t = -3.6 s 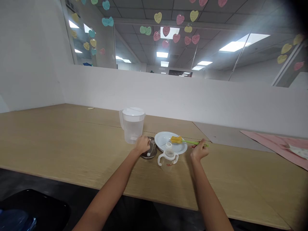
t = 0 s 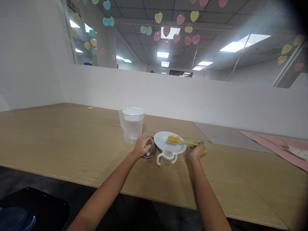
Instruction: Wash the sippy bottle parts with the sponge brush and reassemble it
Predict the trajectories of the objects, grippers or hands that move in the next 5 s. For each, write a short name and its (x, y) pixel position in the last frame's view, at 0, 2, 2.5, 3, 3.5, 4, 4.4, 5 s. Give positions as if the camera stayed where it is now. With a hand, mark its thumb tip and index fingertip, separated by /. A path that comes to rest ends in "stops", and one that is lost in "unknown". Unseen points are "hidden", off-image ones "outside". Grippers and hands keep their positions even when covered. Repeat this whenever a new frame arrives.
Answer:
yellow sponge brush with green handle: (185, 142) (189, 137) (183, 140) (184, 143) (185, 147) (186, 152) stops
clear sippy bottle with white handles: (167, 159) (152, 138) (168, 154) (172, 162) stops
thin wire straw brush: (163, 143) (163, 143) (163, 143) (163, 143) (167, 137) (174, 122) (178, 111) (166, 121)
clear weighted straw with disc top: (149, 152) hidden hidden hidden hidden hidden (153, 134) (161, 141)
left hand: (152, 145)/(153, 144) (158, 140)/(156, 130) (169, 153)/(166, 143) (169, 158)/(169, 146) (156, 146)/(153, 149) (151, 140)/(151, 143) (154, 134)/(154, 132) (163, 140)/(164, 140)
right hand: (203, 142)/(197, 143) (201, 138)/(199, 143) (186, 144)/(186, 145) (185, 149)/(184, 149) (170, 142)/(166, 139) (174, 129)/(172, 129) (172, 117)/(176, 110) (165, 130)/(163, 130)

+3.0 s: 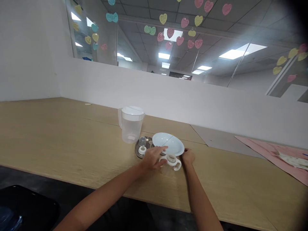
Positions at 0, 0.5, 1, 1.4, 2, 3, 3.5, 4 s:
yellow sponge brush with green handle: (182, 145) (183, 149) (185, 154) stops
thin wire straw brush: (168, 141) (167, 139) (176, 124) (181, 113) (167, 123) (157, 131) (158, 135) (159, 134)
clear weighted straw with disc top: hidden hidden hidden (151, 134) (159, 142) (156, 139) stops
left hand: (167, 159)/(168, 148) (154, 147)/(151, 149) (149, 141)/(149, 143) (153, 134)/(153, 133) (162, 142)/(162, 141) (158, 140)/(160, 140) stops
right hand: (182, 151)/(181, 150) (168, 143)/(165, 140) (173, 131)/(171, 130) (173, 119)/(177, 112) (165, 131)/(163, 131) (158, 126)/(157, 130) (157, 129)/(158, 135) (158, 133)/(159, 137)

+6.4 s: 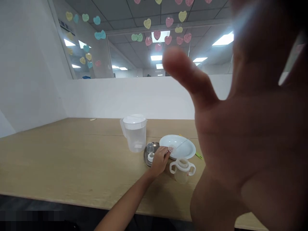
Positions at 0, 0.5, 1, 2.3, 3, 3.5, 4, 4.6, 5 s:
bottle nipple with white collar: (151, 157) (151, 157) (151, 157) (151, 157) (151, 157) (153, 154) (156, 152) (163, 146) (167, 146)
clear sippy bottle with white handles: (182, 171) (182, 171) (182, 171) (182, 168) (177, 166) stops
clear weighted straw with disc top: hidden hidden (169, 149) hidden (178, 141) (177, 144) (176, 156) (177, 165) (177, 165)

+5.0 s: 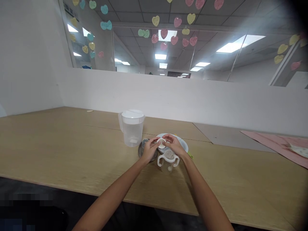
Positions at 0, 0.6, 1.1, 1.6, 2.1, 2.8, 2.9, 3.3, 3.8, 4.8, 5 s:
bottle nipple with white collar: (161, 143) (160, 141) (158, 140) (163, 138) (162, 152) (167, 152) (168, 153) stops
left hand: (161, 142)/(161, 139) (157, 139)/(160, 138) (161, 143)/(159, 137) (161, 143)/(158, 134) (171, 161)/(171, 147) (171, 163)/(166, 142) (170, 164)/(164, 141) (170, 164)/(162, 142) (172, 164)/(165, 155) (172, 162)/(164, 153) (172, 163)/(165, 156)
right hand: (162, 143)/(162, 139) (164, 139)/(164, 143) (164, 139)/(165, 141) (170, 135)/(171, 136) (162, 152)/(159, 149) (171, 151)/(169, 142) (171, 151)/(168, 143) (172, 149)/(167, 148) (172, 146)/(168, 148) (172, 155)/(170, 142) (176, 153)/(174, 142)

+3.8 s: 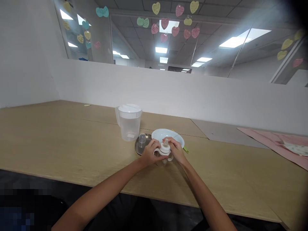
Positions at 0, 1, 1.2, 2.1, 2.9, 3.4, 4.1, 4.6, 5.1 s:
clear dome bottle cap: (142, 140) (142, 140) (142, 140) (142, 140) (142, 140) (142, 140) (142, 137) (148, 130) (166, 146)
left hand: (167, 158)/(161, 150) (168, 156)/(160, 148) (167, 157)/(161, 150) (167, 157)/(161, 148) (166, 156)/(160, 146) (165, 156)/(162, 146) (143, 140)/(145, 137) (149, 134)/(146, 131) (165, 152)/(169, 140)
right hand: (168, 141)/(164, 143) (168, 149)/(166, 137) (172, 148)/(171, 137) (167, 145)/(164, 136) (170, 147)/(168, 138) (163, 148)/(163, 145) (163, 149)/(164, 144) (162, 151)/(169, 136) (164, 152)/(168, 141)

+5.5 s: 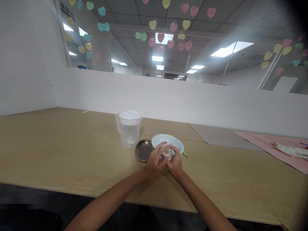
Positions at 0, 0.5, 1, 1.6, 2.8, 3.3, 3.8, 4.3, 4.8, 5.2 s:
bottle nipple with white collar: (167, 153) (166, 153) (168, 155) (168, 153) (168, 152) (166, 151) (183, 139) (181, 142) (178, 142) (177, 142)
clear weighted straw with disc top: hidden hidden hidden hidden hidden hidden (166, 159) (166, 158) (168, 148) (170, 145)
clear dome bottle cap: (167, 152) (167, 151) (176, 150) (177, 148) hidden hidden (173, 149) (173, 149) hidden hidden
left hand: (167, 158)/(170, 147) (166, 160)/(165, 145) (168, 164)/(169, 147) (166, 163)/(167, 149) (169, 165)/(164, 148) (168, 165)/(164, 147) (170, 165)/(165, 148) (168, 159)/(164, 143) (172, 141)/(175, 140) (169, 139)/(171, 140)
right hand: (164, 155)/(170, 146) (167, 156)/(171, 144) (173, 156)/(179, 146) (176, 146)/(176, 141) (169, 155)/(170, 140) (167, 151)/(166, 146) (184, 140)/(184, 139) (178, 141)/(181, 138) (179, 140)/(179, 139) (179, 139)/(179, 139)

